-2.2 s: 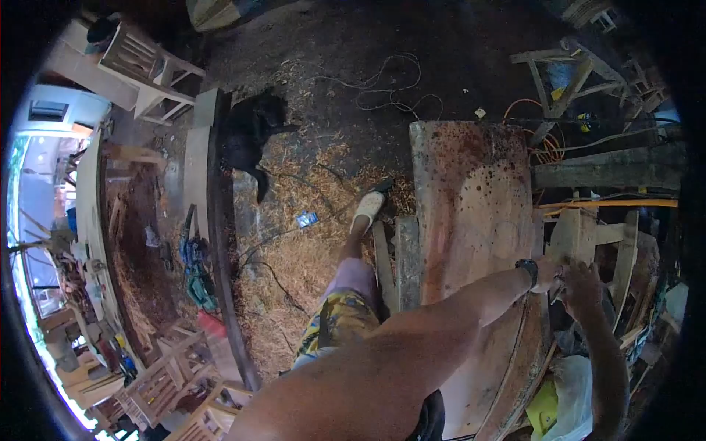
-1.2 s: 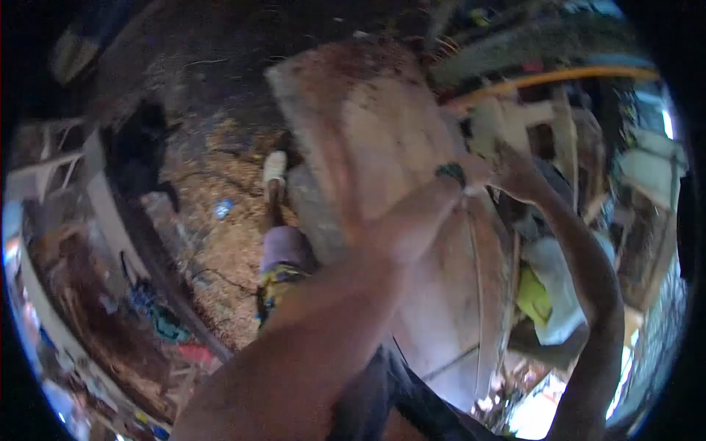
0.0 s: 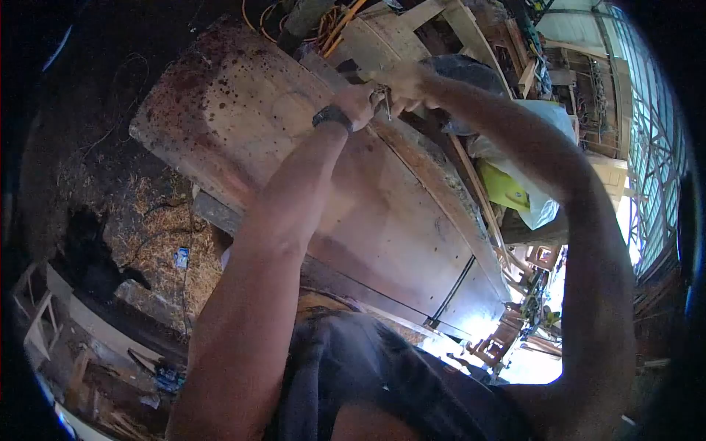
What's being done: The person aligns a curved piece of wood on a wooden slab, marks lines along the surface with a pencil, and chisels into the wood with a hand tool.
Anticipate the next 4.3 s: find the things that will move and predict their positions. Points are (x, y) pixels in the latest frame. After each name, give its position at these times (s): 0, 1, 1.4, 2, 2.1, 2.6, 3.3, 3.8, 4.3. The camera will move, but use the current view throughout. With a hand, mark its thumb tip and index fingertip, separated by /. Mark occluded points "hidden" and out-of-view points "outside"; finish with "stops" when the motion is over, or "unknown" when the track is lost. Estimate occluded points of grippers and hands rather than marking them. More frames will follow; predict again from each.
left hand: (379, 97)/(376, 90) (375, 96)/(367, 94) (381, 95)/(373, 92) (377, 97)/(372, 90) (378, 95)/(373, 90) (379, 96)/(375, 90) (377, 97)/(371, 89) (374, 98)/(371, 91) (369, 145)/(368, 133)
right hand: (382, 91)/(393, 93) (385, 91)/(364, 72) (373, 89)/(367, 66) (370, 93)/(372, 94) (367, 87)/(368, 84) (392, 103)/(389, 90) (378, 100)/(379, 90) (389, 93)/(379, 86) (389, 99)/(389, 95)

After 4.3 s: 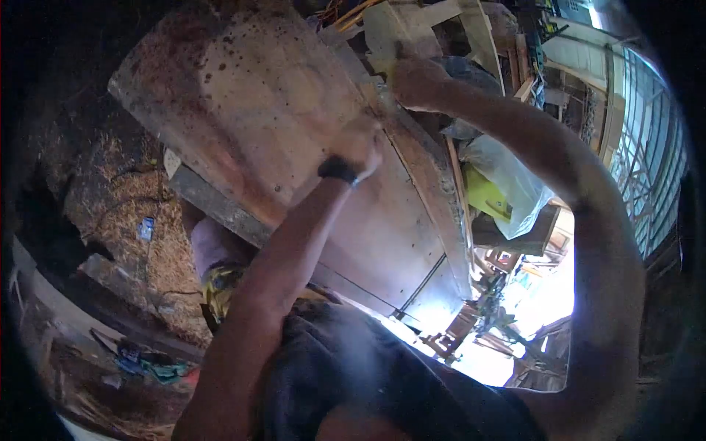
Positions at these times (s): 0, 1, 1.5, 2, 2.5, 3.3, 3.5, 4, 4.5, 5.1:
small metal hand tool: (386, 97) (404, 104) (399, 100) (399, 103) (395, 106) (396, 103) (395, 98) stops
left hand: (376, 137)/(376, 124) (390, 124)/(391, 114) (380, 84)/(387, 66) (385, 93)/(391, 87) (381, 92)/(383, 87) stops
right hand: (405, 93)/(405, 89) (394, 74)/(398, 79) (395, 70)/(393, 74) (405, 82)/(391, 86) (394, 107)/(399, 115) (387, 90)/(386, 100) (395, 91)/(399, 98) (411, 101)/(406, 90) (400, 98)/(408, 102) (407, 98)/(402, 90)

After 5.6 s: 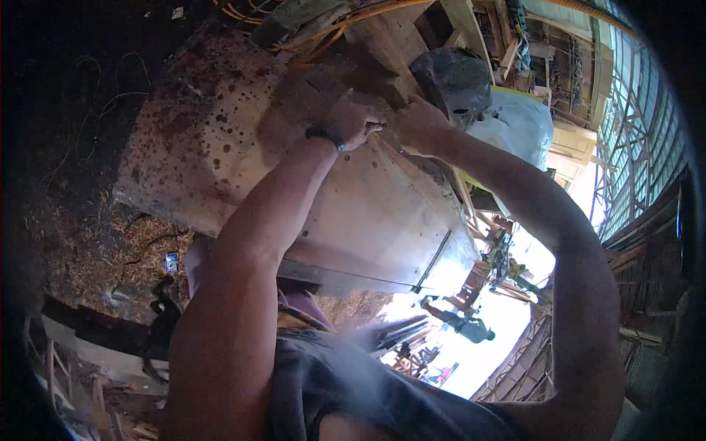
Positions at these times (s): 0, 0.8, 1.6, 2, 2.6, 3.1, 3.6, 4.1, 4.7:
left hand: (375, 127)/(377, 123) (375, 126)/(377, 122) (374, 129)/(377, 125) (372, 126)/(375, 122) (374, 126)/(378, 123) (371, 126)/(376, 122) (378, 125)/(380, 121) (373, 126)/(378, 114) (432, 125)/(427, 116)
right hand: (405, 137)/(404, 130) (389, 137)/(390, 135) (403, 139)/(404, 135) (404, 142)/(407, 140) (386, 132)/(384, 137) (403, 136)/(399, 126) (406, 135)/(407, 129) (407, 133)/(407, 125) (382, 119)/(389, 126)

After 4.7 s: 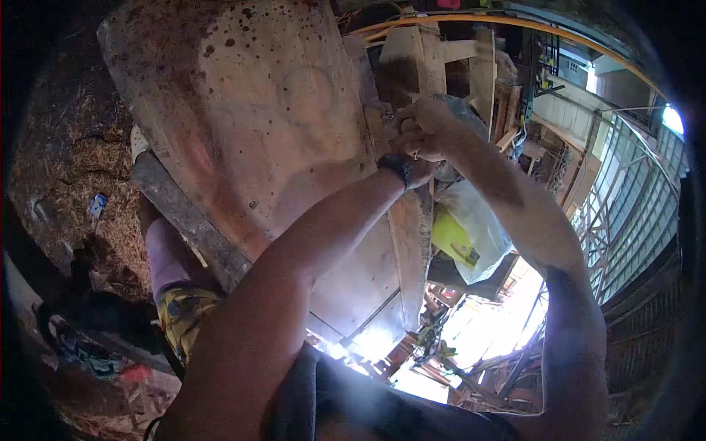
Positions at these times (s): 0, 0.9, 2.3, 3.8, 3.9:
small metal hand tool: (402, 123) (404, 119) (416, 125) (400, 117) (400, 120)
left hand: (438, 149)/(434, 140) (402, 137)/(411, 133) (429, 153)/(429, 143) stops
right hand: (401, 109)/(408, 116) (401, 113)/(409, 112) (425, 128)/(421, 115) (403, 110)/(402, 109) (402, 115)/(402, 113)

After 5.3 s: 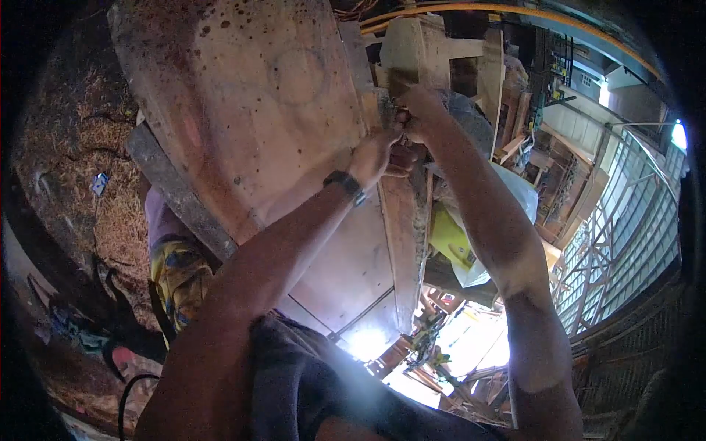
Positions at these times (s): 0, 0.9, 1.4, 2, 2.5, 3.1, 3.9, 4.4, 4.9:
small metal hand tool: (402, 123) (416, 118) (414, 127) (410, 108) (405, 106) (413, 108) (408, 119) (395, 133) (404, 114)
long curved piece of wood: (404, 215) (394, 221) (394, 232) (393, 236) (391, 242) (390, 242) (383, 224) (395, 199) (403, 195)
left hand: (404, 137)/(407, 147) (386, 102)/(408, 119) (407, 115)/(416, 118) (402, 159)/(396, 148) (413, 184)/(411, 179) (417, 181)/(419, 173) (416, 172)/(421, 162) (412, 178)/(421, 167) (418, 183)/(423, 160)
right hand: (396, 101)/(394, 103) (423, 102)/(412, 112) (417, 124)/(414, 104) (419, 120)/(422, 110) (407, 114)/(415, 108) (421, 123)/(429, 112) (413, 126)/(419, 120) (403, 149)/(406, 132) (385, 120)/(404, 108)

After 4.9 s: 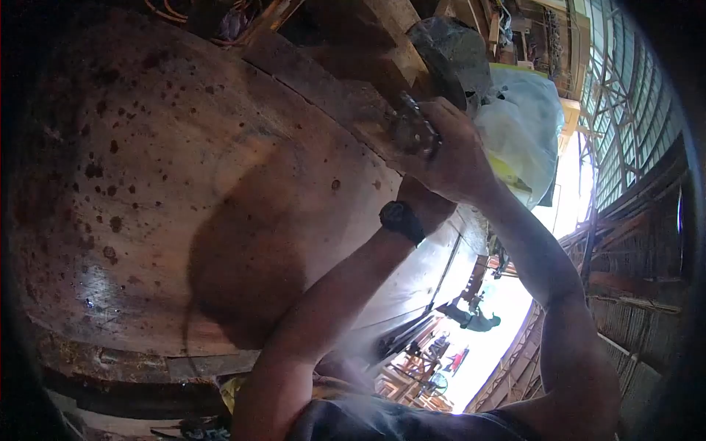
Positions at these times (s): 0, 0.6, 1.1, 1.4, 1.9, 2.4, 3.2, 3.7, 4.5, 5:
small metal hand tool: (419, 123) (391, 120) (375, 110) (368, 110) (363, 113) (379, 110) (408, 107) (403, 158) (401, 121) (378, 123)
long curved piece of wood: (455, 204) (442, 202) (445, 207) (463, 209) (445, 197) (403, 232) (444, 219) (462, 210) stops
left hand: (464, 181)/(456, 147) (448, 183)/(445, 155) (446, 192)/(447, 164) (452, 197)/(434, 169) (422, 129)/(393, 131) (386, 125)/(355, 128) (408, 118)/(378, 123) (419, 118)/(375, 118) (406, 131)/(375, 148) (406, 127)/(377, 144)
right hand: (401, 147)/(414, 114) (376, 136)/(397, 111) (366, 137)/(385, 106) (362, 139)/(380, 103) (372, 143)/(375, 102) (361, 121)/(379, 124) (428, 107)/(415, 96) (421, 135)/(424, 120) (426, 120)/(422, 105) (420, 145)/(422, 138)

